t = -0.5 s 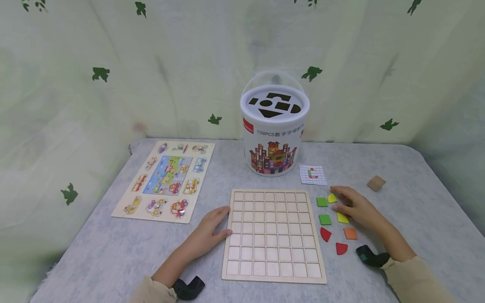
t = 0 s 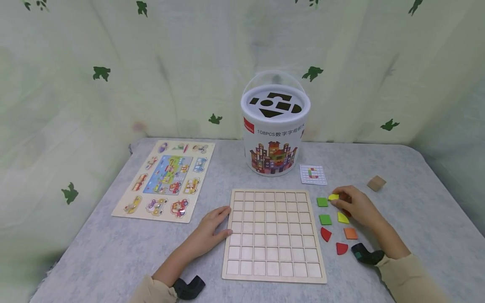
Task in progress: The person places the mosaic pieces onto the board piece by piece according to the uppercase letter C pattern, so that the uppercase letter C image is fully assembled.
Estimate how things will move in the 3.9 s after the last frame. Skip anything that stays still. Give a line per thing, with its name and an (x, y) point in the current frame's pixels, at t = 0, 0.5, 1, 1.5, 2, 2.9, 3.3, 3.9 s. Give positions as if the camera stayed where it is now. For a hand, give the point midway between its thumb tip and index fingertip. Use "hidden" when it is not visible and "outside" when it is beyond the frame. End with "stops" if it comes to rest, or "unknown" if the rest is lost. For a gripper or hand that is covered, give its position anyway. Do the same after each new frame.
yellow quarter-circle tile: (333, 197) (315, 183) (270, 189) (262, 202) stops
right hand: (325, 197) (307, 184) (263, 190) (253, 203) (254, 205) (260, 195) (296, 192) (334, 204)

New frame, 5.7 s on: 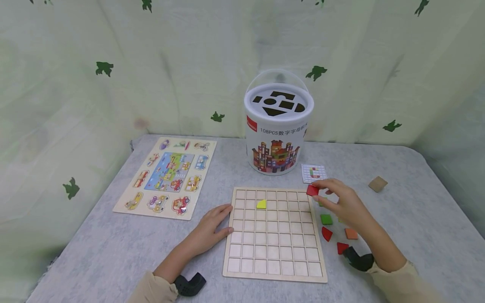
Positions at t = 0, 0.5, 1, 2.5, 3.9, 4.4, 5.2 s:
red square tile: (313, 190) (277, 196) (274, 204) stops
yellow quarter-circle tile: (344, 218) (344, 218) (344, 218) hidden (334, 205) (301, 192) (284, 204)
right hand: (306, 192) (269, 196) (265, 203) (311, 199) (324, 206) (291, 193) (273, 204)

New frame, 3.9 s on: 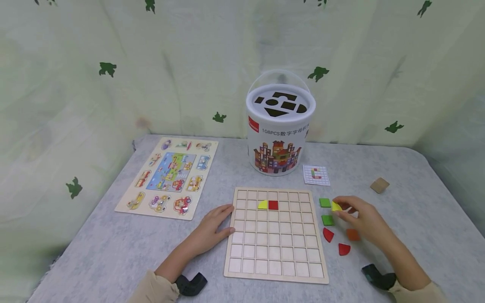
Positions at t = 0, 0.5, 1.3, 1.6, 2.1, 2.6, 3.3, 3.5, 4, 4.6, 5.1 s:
yellow quarter-circle tile: (336, 206) (302, 193) (286, 204) stops
green square tile: (325, 203) (325, 203) (325, 203) (325, 203) (325, 203) (325, 203) (325, 202) (325, 203) (319, 196) (279, 196) (266, 213)
right hand: (326, 207) (293, 194) (274, 205) (275, 204) (275, 205) (296, 195) (317, 203) (318, 203) (311, 197) (272, 197) (257, 213)

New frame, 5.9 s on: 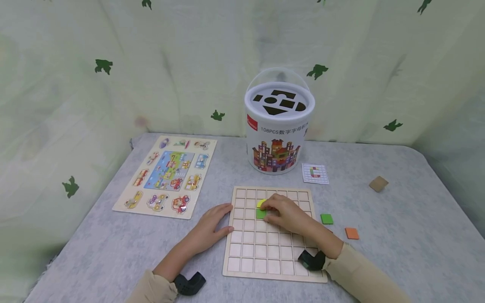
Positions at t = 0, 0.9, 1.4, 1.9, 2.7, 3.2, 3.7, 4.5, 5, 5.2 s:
green square tile: (327, 219) (327, 219) (327, 219) (326, 213) (281, 207) (267, 222) (266, 224) (261, 225) stops
right hand: (255, 214) (305, 206) (317, 217) (317, 215) (273, 209) (258, 223) (259, 225) (255, 226) (260, 221) (270, 217)

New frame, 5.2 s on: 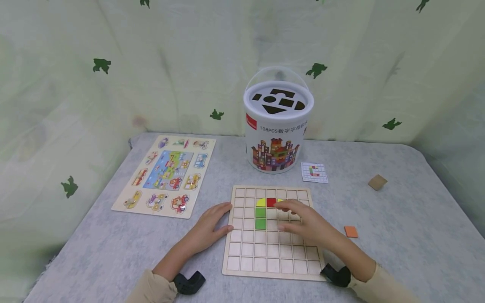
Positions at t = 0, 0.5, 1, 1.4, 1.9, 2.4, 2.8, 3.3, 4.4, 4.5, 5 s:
red quarter-circle tile: (326, 230) (326, 230) (325, 231) (326, 229) (302, 230) (270, 238) (262, 236) stops
right hand: (270, 216) (304, 223) (315, 231) (316, 233) (294, 232) (261, 240) (253, 238) (253, 237) (328, 225) (334, 227) (347, 234)

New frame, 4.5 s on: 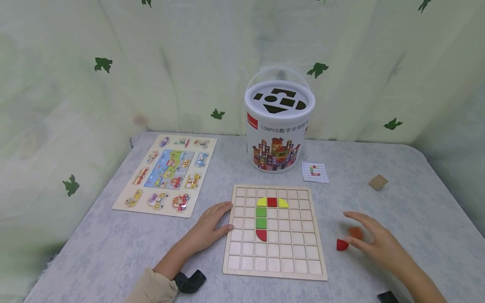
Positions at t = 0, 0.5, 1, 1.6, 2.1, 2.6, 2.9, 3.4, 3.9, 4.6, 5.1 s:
orange square tile: (356, 233) (356, 234) (350, 226) (301, 227) (278, 236) (275, 237) stops
red quarter-circle tile: (342, 245) (342, 245) (342, 245) (342, 245) (342, 245) (342, 245) (342, 245) (342, 245) (342, 245) (341, 240) (312, 229)
right hand: (335, 227) (347, 233) (340, 228) (292, 228) (268, 235) (267, 235) (265, 237) (289, 231) (324, 240) (328, 241) (300, 230)

